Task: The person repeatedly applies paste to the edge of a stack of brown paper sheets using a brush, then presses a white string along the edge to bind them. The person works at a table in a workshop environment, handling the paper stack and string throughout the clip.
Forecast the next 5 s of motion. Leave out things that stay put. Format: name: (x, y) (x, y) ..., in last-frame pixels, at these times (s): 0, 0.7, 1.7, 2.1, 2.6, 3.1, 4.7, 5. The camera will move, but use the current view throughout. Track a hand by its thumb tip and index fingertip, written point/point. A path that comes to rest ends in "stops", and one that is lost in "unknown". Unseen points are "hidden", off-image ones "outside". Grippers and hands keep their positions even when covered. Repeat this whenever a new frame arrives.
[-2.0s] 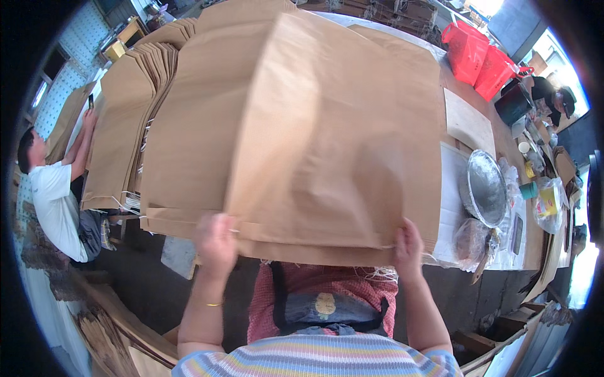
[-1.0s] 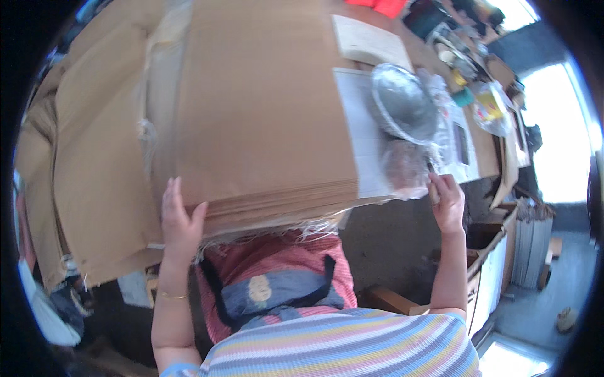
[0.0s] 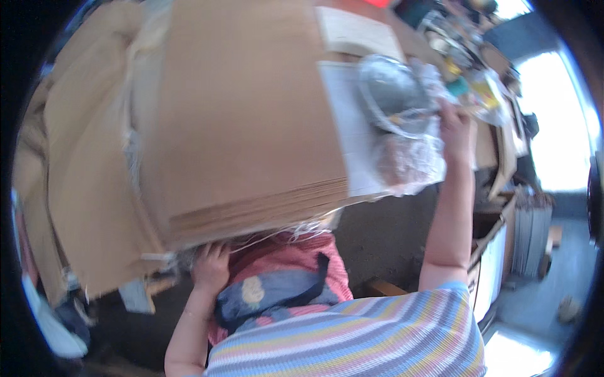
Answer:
wooden-handled paste brush: (429, 113) (216, 193) (423, 182) stops
brown paper bag: (245, 104) (245, 104) (245, 104) (245, 104) (245, 104) (248, 106) (237, 89) (102, 149)
white string: hidden (235, 236) (236, 236) (244, 279) (259, 173) (265, 175) hidden hidden
left hand: (227, 256)/(229, 245) (204, 234)/(203, 230) (201, 241)/(202, 246) (191, 281)/(191, 276) (186, 192)/(183, 191) (193, 206)/(198, 190) (189, 216)/(184, 219) (94, 281)/(102, 284)
right hand: (440, 98)/(437, 113) (221, 194)/(219, 186) (430, 190)/(426, 174) (304, 278)/(294, 277) (337, 162)/(341, 156) (335, 169)/(348, 164) (362, 177)/(357, 163) (225, 198)/(216, 181)

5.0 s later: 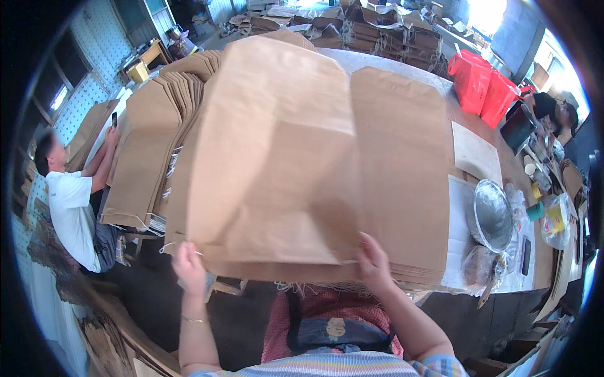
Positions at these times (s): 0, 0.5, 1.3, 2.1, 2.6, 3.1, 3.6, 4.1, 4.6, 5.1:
wooden-handled paste brush: (490, 286) (490, 286) (419, 254) (378, 228) (439, 236) (445, 241) (488, 284) stops
brown paper bag: (274, 156) (260, 167) stops
brown paper bag: (401, 170) (401, 170) (401, 170) (401, 170) (401, 170) (401, 170) (401, 170) (401, 170) (401, 170) (413, 207)
white string: hidden hidden (347, 293) (337, 281) (330, 273) (329, 271) (352, 295) (373, 308) (384, 244) (383, 245)
left hand: (190, 243)/(194, 250) (165, 227)/(160, 225) (329, 298)/(329, 295) (327, 267)/(327, 259) (324, 267)/(324, 260) (322, 266)/(323, 260) (328, 301)/(327, 301) (305, 287)/(306, 285) (324, 233)/(321, 230) (329, 239)/(338, 231)
right hand: (357, 249)/(356, 233) (399, 297)/(390, 285) (413, 248)/(413, 249) (374, 218)/(381, 230) (438, 228)/(443, 239) (443, 232)/(446, 242) (491, 294)/(493, 282) (432, 322)/(428, 319) (439, 253)/(444, 250) (431, 262)/(438, 260)

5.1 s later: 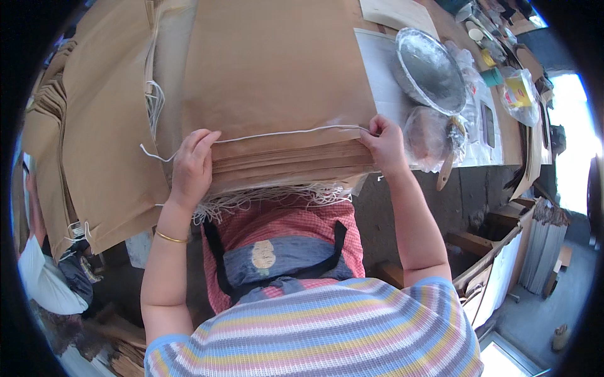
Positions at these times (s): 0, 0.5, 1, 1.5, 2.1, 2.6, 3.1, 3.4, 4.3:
wooden-handled paste brush: (448, 160) (448, 160) (448, 160) (448, 160) (448, 160) (448, 160) (478, 127) (442, 80) (279, 135)
brown paper bag: (274, 66) (275, 57) (280, 55) (276, 40) (119, 108) (108, 122) stops
left hand: (210, 150)/(215, 136) (214, 138)/(207, 136) (243, 157)/(212, 122) (202, 144)/(183, 123) (88, 234)/(97, 238) (86, 229)/(81, 228) (235, 209)/(233, 199) (240, 199)/(243, 185) (211, 199)/(211, 195)
right hand: (361, 137)/(369, 134) (350, 119)/(353, 115) (319, 138)/(348, 107) (381, 123)/(380, 107) (226, 159)/(220, 136) (355, 172)/(337, 156) (473, 127)/(478, 126) (436, 76)/(439, 83) (274, 149)/(272, 133)

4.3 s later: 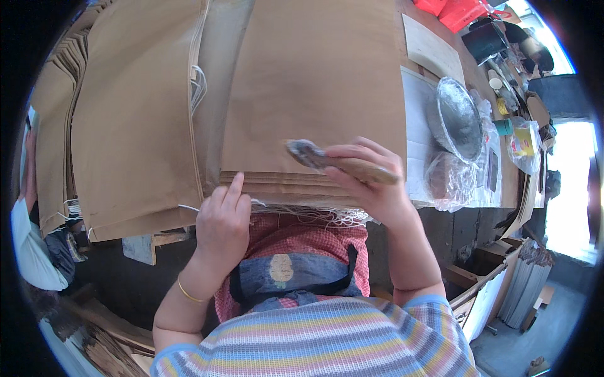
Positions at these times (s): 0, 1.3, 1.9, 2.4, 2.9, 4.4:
wooden-handled paste brush: (342, 162) (472, 188) (462, 202) stops
brown paper bag: (316, 80) (316, 80) (316, 80) (316, 80) (325, 89) (335, 71)
white string: (260, 203) (266, 203) (325, 222) (324, 154) (331, 157) hidden
left hand: (241, 208)/(243, 203) (247, 188)/(243, 190) (217, 211)/(216, 209) (231, 148)/(228, 149) (246, 166)/(260, 152) (243, 160)/(222, 148)
right hand: (330, 174)/(332, 158) (469, 197)/(471, 186) (405, 230)/(400, 223) (393, 164)/(397, 162) (393, 162)/(406, 160) (423, 189)/(418, 166)

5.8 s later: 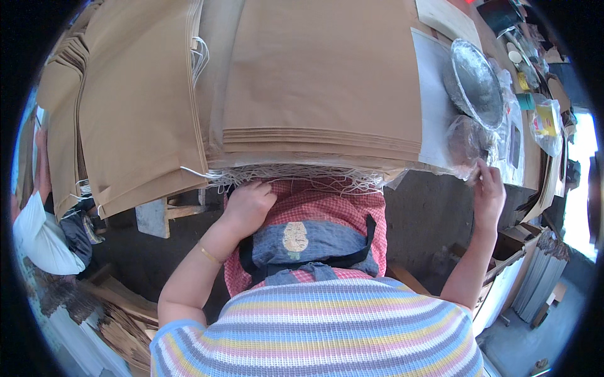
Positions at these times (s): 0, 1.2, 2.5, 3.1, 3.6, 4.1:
wooden-handled paste brush: (481, 162) (414, 110) (485, 169) stops
brown paper bag: (326, 57) (326, 57) (326, 57) (326, 57) (331, 42) (328, 37)
white string: hidden (271, 159) (342, 109) (343, 113) (332, 114) hidden
left hand: (270, 200)/(268, 200) (256, 156)/(258, 144) (253, 103)/(254, 101) (253, 114)/(256, 102) (266, 128)/(272, 111) (252, 101)/(245, 98)
right hand: (481, 180)/(481, 158) (411, 99)/(421, 114) (418, 127)/(418, 126) (412, 138)/(421, 137) (398, 135)/(399, 121) (396, 106)/(407, 83)

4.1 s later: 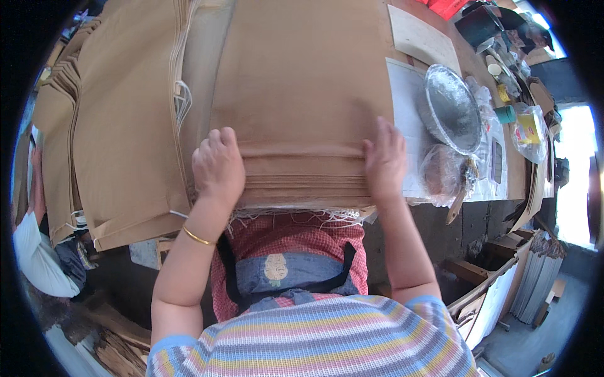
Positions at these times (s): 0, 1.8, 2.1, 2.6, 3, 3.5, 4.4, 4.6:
wooden-handled paste brush: (462, 193) (462, 193) (462, 193) (469, 118) (472, 128) (380, 165) (359, 154) (387, 153)
brown paper bag: (304, 75) (125, 113) stops
white string: hidden hidden hidden hidden hidden (280, 226) (262, 205) (260, 204)
left hand: (233, 144)/(226, 142) (90, 219)/(85, 219) (200, 188)/(188, 164) (218, 177)/(203, 150) (255, 214)/(256, 201) (255, 236)/(255, 234) (238, 201)/(240, 183) (238, 198)/(238, 183)
right hand: (370, 141)/(380, 118) (333, 229)/(317, 210) (465, 210)/(460, 185) (463, 113)/(463, 119) (471, 116)/(470, 129) (389, 172)/(390, 158) (356, 152)/(359, 153) (380, 147)/(390, 151)

